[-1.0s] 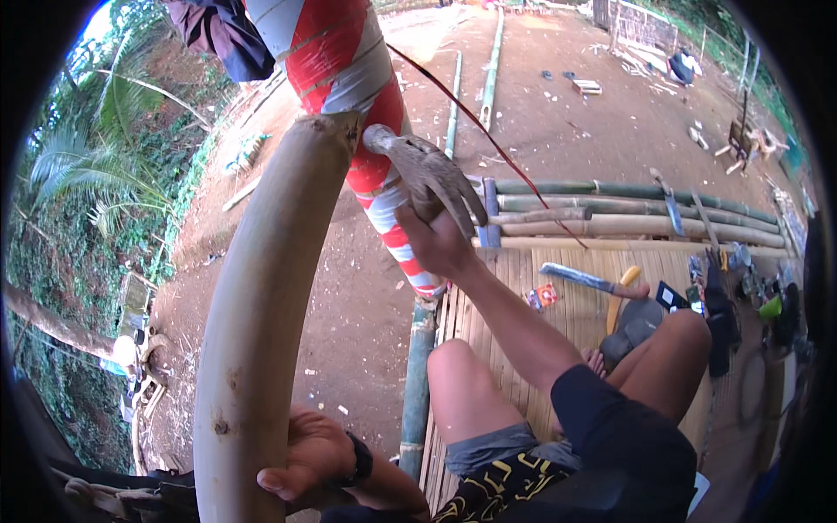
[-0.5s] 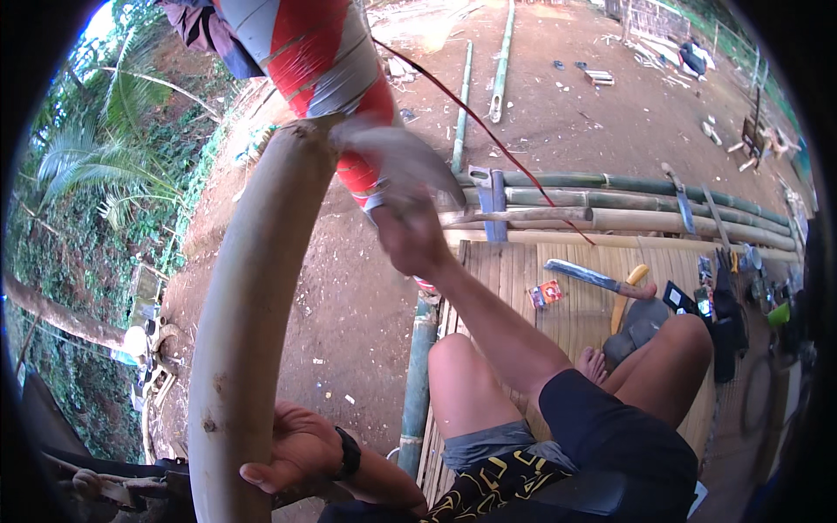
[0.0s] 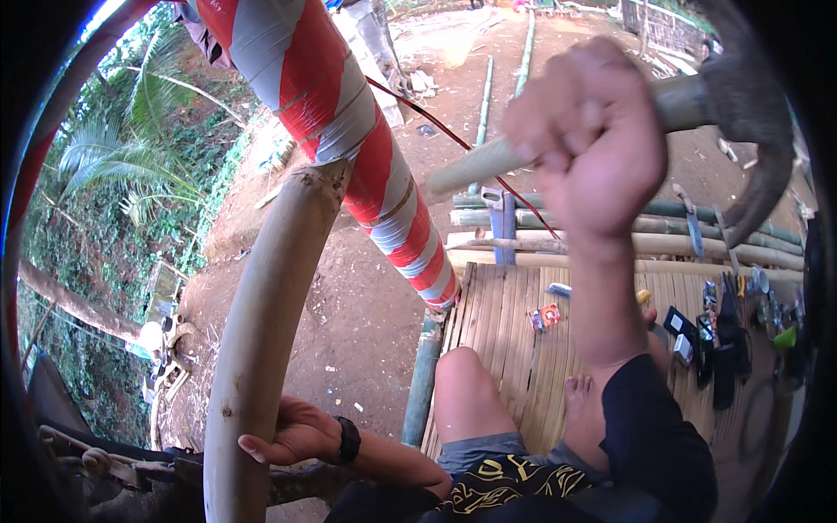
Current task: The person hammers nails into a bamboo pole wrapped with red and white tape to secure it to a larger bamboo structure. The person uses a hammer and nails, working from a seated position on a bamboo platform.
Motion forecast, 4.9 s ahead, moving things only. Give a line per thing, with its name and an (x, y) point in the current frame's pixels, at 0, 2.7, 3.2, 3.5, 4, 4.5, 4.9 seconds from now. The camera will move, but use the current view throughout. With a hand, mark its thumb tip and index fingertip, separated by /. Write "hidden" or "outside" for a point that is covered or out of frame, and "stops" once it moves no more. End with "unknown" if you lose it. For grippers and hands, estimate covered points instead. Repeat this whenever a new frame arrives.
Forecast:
claw hammer: (667, 107) hidden hidden hidden (439, 474) (501, 410) (498, 413)
left hand: (237, 437)/(214, 406) (229, 469)/(189, 457) unknown

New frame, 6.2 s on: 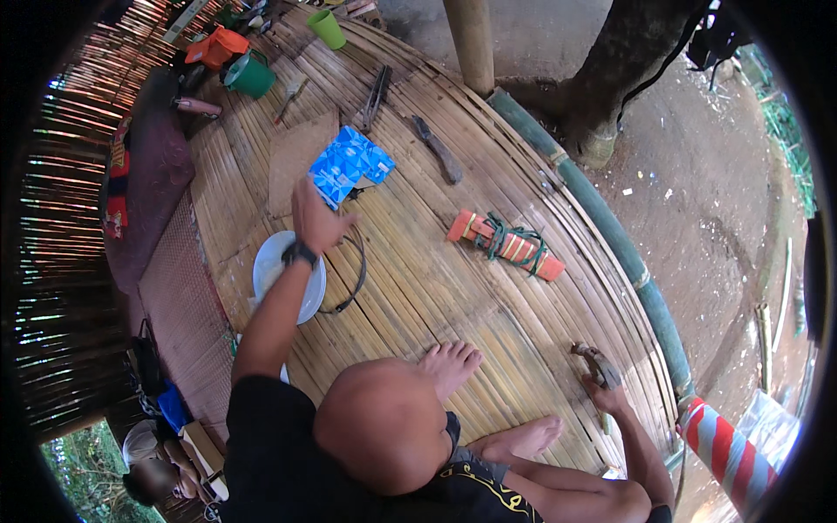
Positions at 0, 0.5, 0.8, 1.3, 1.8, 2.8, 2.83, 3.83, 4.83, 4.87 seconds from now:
claw hammer: (600, 375) (600, 378) (591, 373) (592, 373) (598, 382) (590, 355) stops
blue cardboard nail box: (349, 165) (370, 150) (366, 153) (360, 152) (370, 142) (363, 157) (363, 157) (386, 137) (399, 242) (400, 244)
left hand: (351, 210)/(318, 175) (363, 163)/(347, 140) (351, 173)/(344, 154) (330, 152)/(336, 143) (355, 115)/(358, 109) (346, 207)/(333, 204) (347, 206)/(334, 203) (362, 151)/(355, 142) (350, 248)/(362, 265) (349, 246)/(362, 263)
right hand: (585, 373)/(590, 363) (583, 384)/(586, 384) (577, 379)/(583, 382) (579, 385)/(581, 378) (586, 390)/(586, 386) (587, 324)/(597, 309) (568, 303)/(578, 285) (389, 130)/(398, 128) (418, 198)/(432, 212) (418, 197)/(432, 210)

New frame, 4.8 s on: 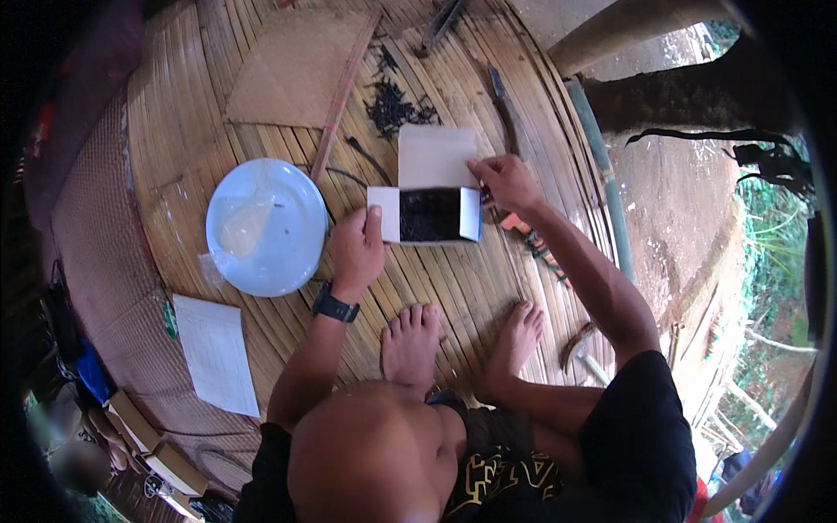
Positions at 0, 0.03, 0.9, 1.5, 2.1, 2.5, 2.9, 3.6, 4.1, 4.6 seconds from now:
blue cardboard nail box: (430, 209) (432, 213) (478, 158) (498, 177) (488, 197) stops
dark-handled knife: (505, 110) (505, 110) (505, 110) (505, 110) (484, 132) (497, 122) (512, 120) stops
bunch of black nails: (391, 107) (391, 107) (391, 107) (391, 107) (391, 107) (391, 107) (415, 110) (409, 119) (464, 205) (473, 208)
left hand: (378, 209)/(383, 231) (378, 206)/(384, 230) (429, 238)/(423, 231) (451, 155)/(444, 149) (403, 66)/(378, 36) (406, 76)/(393, 49) (423, 120)/(412, 85) (414, 120)/(408, 112) (462, 182)/(461, 199) (468, 175)/(477, 189)
right hand: (471, 165)/(474, 183) (472, 163)/(475, 181) (506, 164)/(529, 156) (539, 198)/(548, 186) (509, 139)/(526, 138) (510, 140)/(522, 133) (520, 138)/(535, 136) stops

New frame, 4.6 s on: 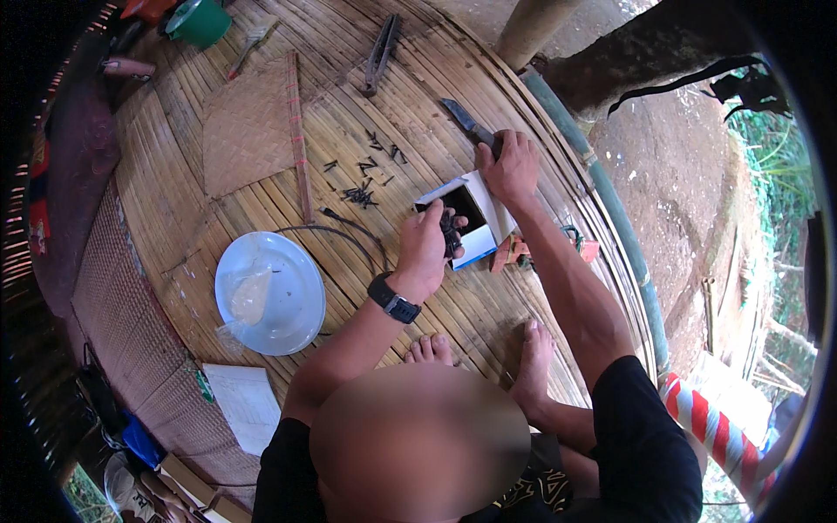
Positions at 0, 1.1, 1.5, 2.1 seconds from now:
left hand: (438, 201)/(450, 211) (396, 234)/(395, 233) (357, 199)/(348, 185) (370, 210)/(369, 191)
right hand: (483, 146)/(499, 136) (481, 295)/(477, 277) (470, 289)/(461, 273) (469, 290)/(458, 276)

